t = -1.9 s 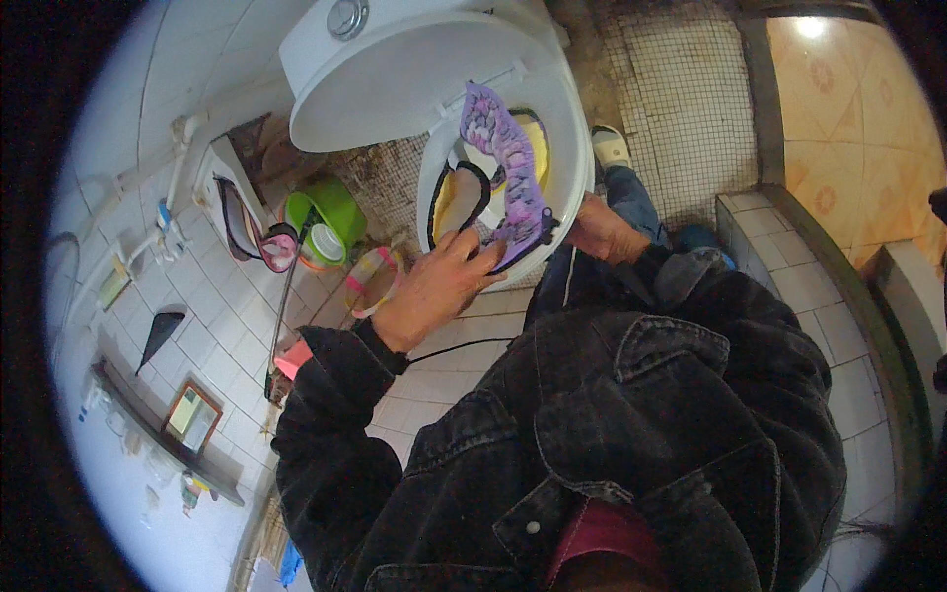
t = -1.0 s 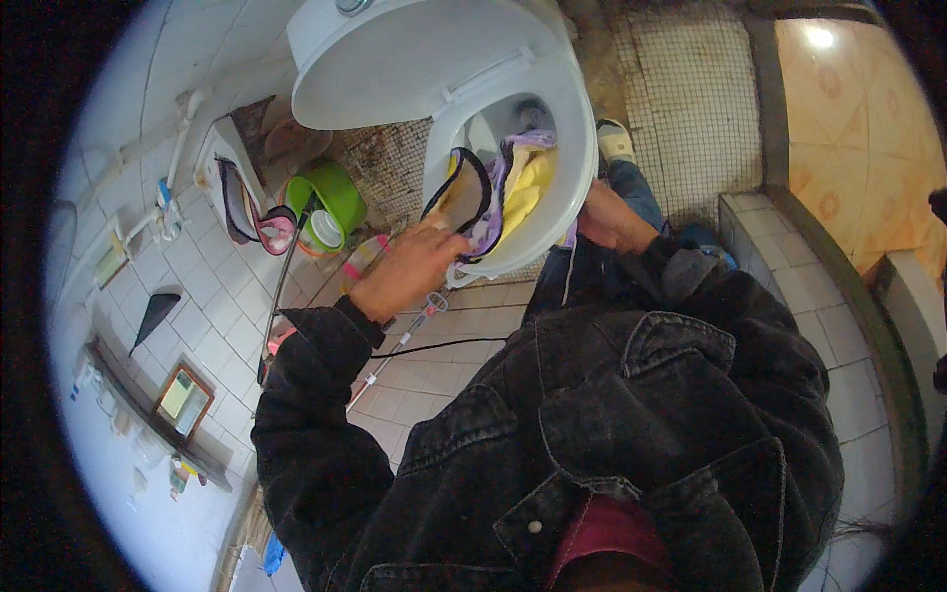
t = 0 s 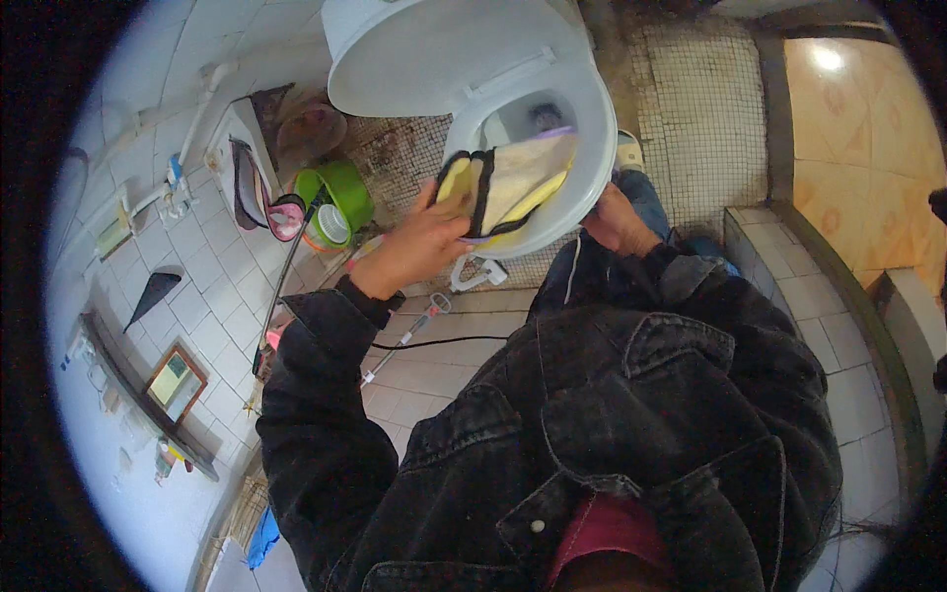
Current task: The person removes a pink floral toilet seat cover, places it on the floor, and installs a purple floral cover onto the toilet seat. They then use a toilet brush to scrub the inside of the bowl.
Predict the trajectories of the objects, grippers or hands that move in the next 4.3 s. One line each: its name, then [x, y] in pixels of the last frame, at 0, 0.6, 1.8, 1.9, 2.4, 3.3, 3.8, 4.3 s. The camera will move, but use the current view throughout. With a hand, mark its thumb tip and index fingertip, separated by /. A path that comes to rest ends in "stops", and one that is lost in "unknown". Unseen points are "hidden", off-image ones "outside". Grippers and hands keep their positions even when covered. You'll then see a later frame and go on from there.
purple floral toilet seat cover: [506, 184] [457, 159] [521, 264] [517, 258] [497, 174] [553, 68] [565, 56] [554, 97]
white toilet seat ring: [530, 160] [486, 170] [469, 166] [469, 166] [496, 131] [504, 100] [515, 95] [510, 101]
left hand: [471, 248]/[470, 229] [424, 263]/[394, 240] [520, 333]/[519, 322] [524, 329]/[523, 319] [404, 157]/[404, 159] [552, 17]/[552, 26] [559, 13]/[562, 19] [533, 25]/[543, 32]
right hand: [583, 174]/[568, 168] [523, 134]/[482, 132] [533, 159]/[520, 168] [520, 167]/[504, 164] [537, 116]/[511, 105] [605, 60]/[579, 56] [617, 48]/[597, 39] [500, 131]/[493, 108]

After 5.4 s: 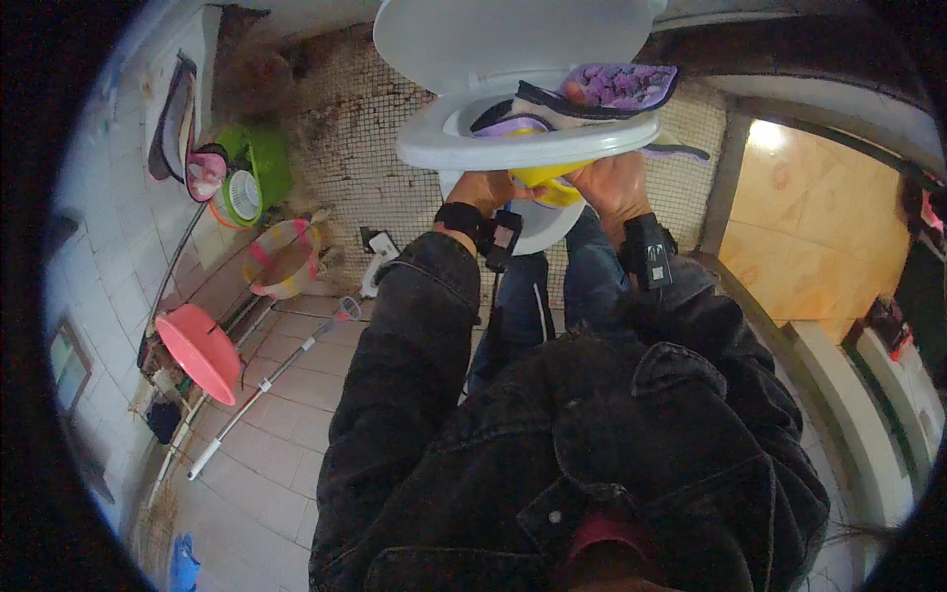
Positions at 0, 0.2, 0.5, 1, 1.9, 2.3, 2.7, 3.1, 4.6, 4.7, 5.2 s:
purple floral toilet seat cover: [562, 118] [564, 120] [564, 148] [569, 232] [594, 211] [611, 197] [622, 193] [623, 191] stops
white toilet seat ring: [525, 130] [530, 129] [535, 145] [550, 177] [514, 154] stops
left hand: [549, 187]/[544, 150] [545, 171]/[542, 139] [491, 174]/[487, 156] [525, 314]/[523, 303] [588, 164]/[597, 144] [600, 161]/[610, 156] [628, 144]/[624, 143] [620, 146]/[623, 139] [627, 149]/[625, 142] stops
right hand: [549, 159]/[564, 108] [583, 141]/[568, 108] [600, 156]/[569, 136] [621, 212]/[595, 199] [654, 171]/[637, 161] [648, 153]/[645, 153] [642, 160]/[644, 154] [656, 175]/[649, 163] [649, 153]/[643, 157] [647, 152]/[644, 154] [647, 148]/[639, 147]

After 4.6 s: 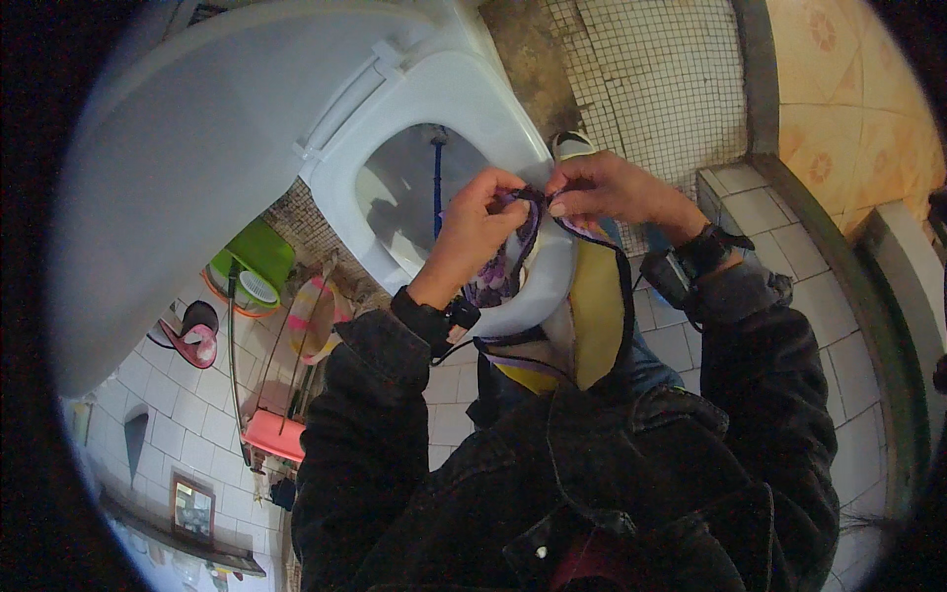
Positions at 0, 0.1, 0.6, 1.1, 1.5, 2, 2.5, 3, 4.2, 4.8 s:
purple floral toilet seat cover: [545, 284] [544, 284] [537, 283] [533, 280] [532, 280] [535, 281] [536, 281] [537, 279] [525, 250] [529, 241]
left hand: [525, 205]/[521, 188] [526, 207]/[521, 192] [524, 204]/[522, 198] [516, 199]/[522, 195] [525, 202]/[529, 197] [519, 198]/[526, 193] [527, 202]/[530, 196] [534, 195]/[525, 181] [543, 297]/[543, 283] [496, 228]/[476, 195]
right hand: [555, 211]/[555, 210] [551, 210]/[555, 201] [552, 195]/[543, 192] [551, 196]/[545, 202] [551, 195]/[552, 204] [550, 193]/[561, 208] [554, 196]/[555, 206] [544, 170]/[550, 185] [551, 162]/[555, 176] [553, 141]/[552, 150]

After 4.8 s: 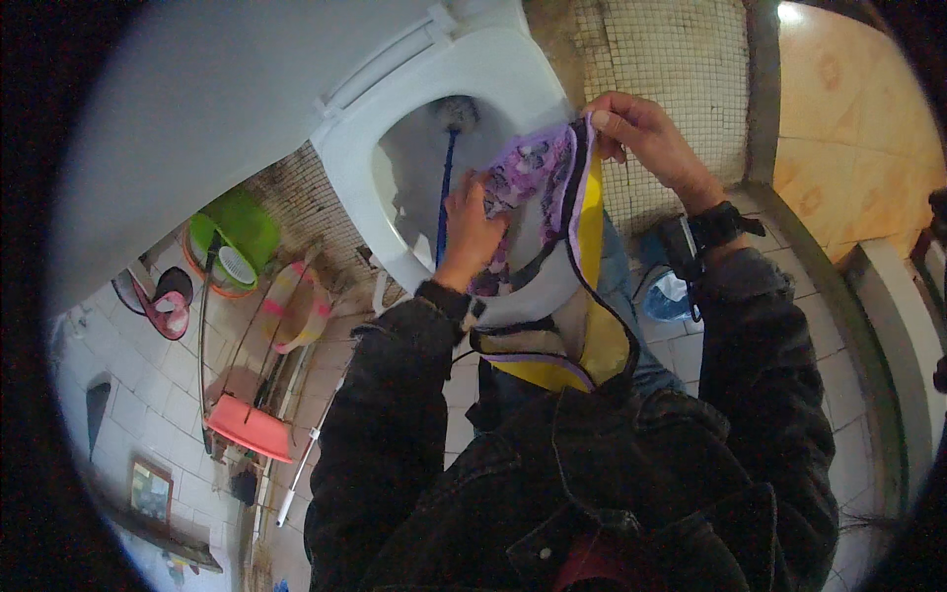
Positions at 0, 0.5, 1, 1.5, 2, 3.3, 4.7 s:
purple floral toilet seat cover: [547, 222] [517, 205] [466, 169] [448, 182] [428, 179] [437, 207] [443, 146]
left hand: [506, 212]/[490, 174] [431, 213]/[428, 187] [395, 154]/[390, 141] [361, 185]/[370, 140] [356, 263]/[381, 234] [353, 278]/[345, 265] [473, 166]/[488, 129]
right hand: [595, 115]/[589, 127] [581, 81]/[579, 102] [555, 53]/[552, 42] [473, 262]/[467, 232] [405, 249]/[409, 226] [576, 266]/[552, 252] [580, 99]/[571, 75]

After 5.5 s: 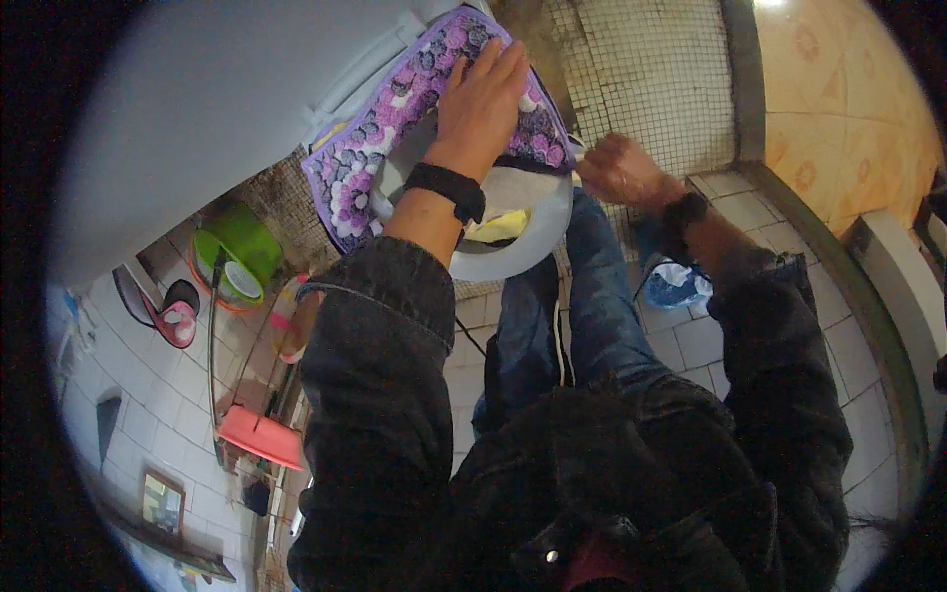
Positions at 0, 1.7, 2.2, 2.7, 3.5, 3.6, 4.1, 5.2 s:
purple floral toilet seat cover: [436, 126] [362, 375] [339, 404] [336, 359] [370, 346] [371, 334] [358, 361] [334, 332]
white toilet seat ring: [451, 154] [404, 316] [371, 318] [364, 309] [394, 298] [398, 292] [391, 299] [380, 266]
left hand: [506, 89]/[523, 62] [351, 415]/[344, 401] [334, 427]/[319, 417] [350, 383]/[347, 357] [410, 389]/[386, 371] [411, 381]/[396, 364] [332, 405]/[345, 366] [492, 406]/[491, 386]
right hand: [586, 180]/[586, 171] [479, 418]/[467, 382] [425, 445]/[422, 414] [424, 430]/[423, 403] [445, 426]/[448, 401] [451, 421]/[452, 396] [454, 420]/[463, 393] [461, 317]/[446, 302]

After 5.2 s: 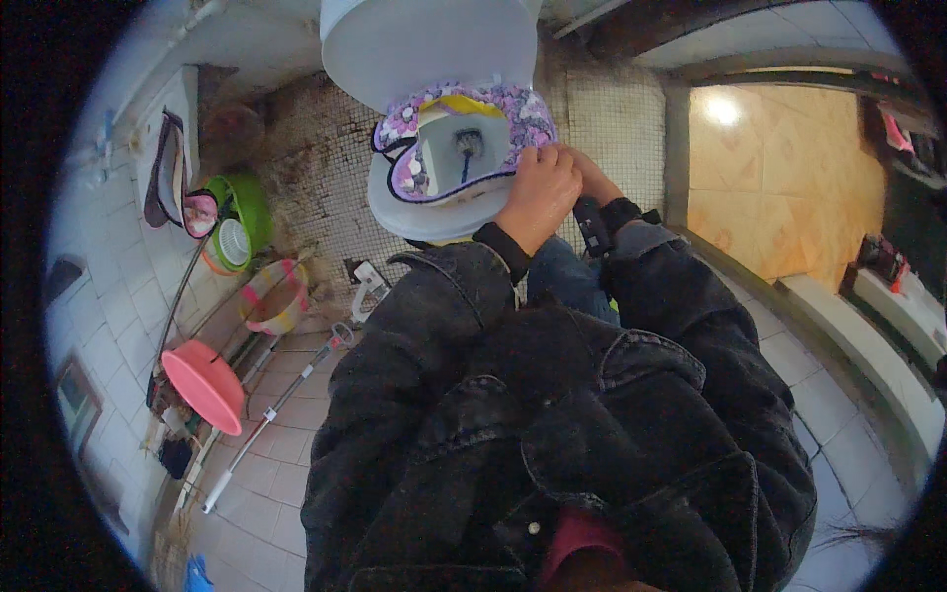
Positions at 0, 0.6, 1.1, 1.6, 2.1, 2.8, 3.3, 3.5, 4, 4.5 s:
purple floral toilet seat cover: [465, 142] [485, 139] [487, 143] [487, 177] [479, 184] [474, 190] [457, 209] [450, 212] [437, 214] [455, 199]
white toilet seat ring: [462, 160] [480, 152] [482, 160] [481, 180] [473, 188] [467, 198] [454, 212] [455, 212] [436, 216] [458, 199]
left hand: [564, 187]/[564, 177] [583, 172]/[582, 168] [592, 189]/[592, 186] [488, 301]/[492, 298] [441, 230]/[443, 217] [450, 218]/[460, 213] [445, 237]/[436, 227] [416, 232]/[422, 224] [464, 309]/[474, 310] [441, 294]/[435, 291]
right hand: [545, 155]/[532, 155] [563, 139]/[548, 146] [566, 152]/[555, 160] [567, 156]/[555, 162] [562, 167]/[556, 177] [443, 168]/[438, 158] [402, 204]/[408, 196] [421, 238]/[442, 224] [422, 263]/[435, 262] [434, 239]/[454, 246]

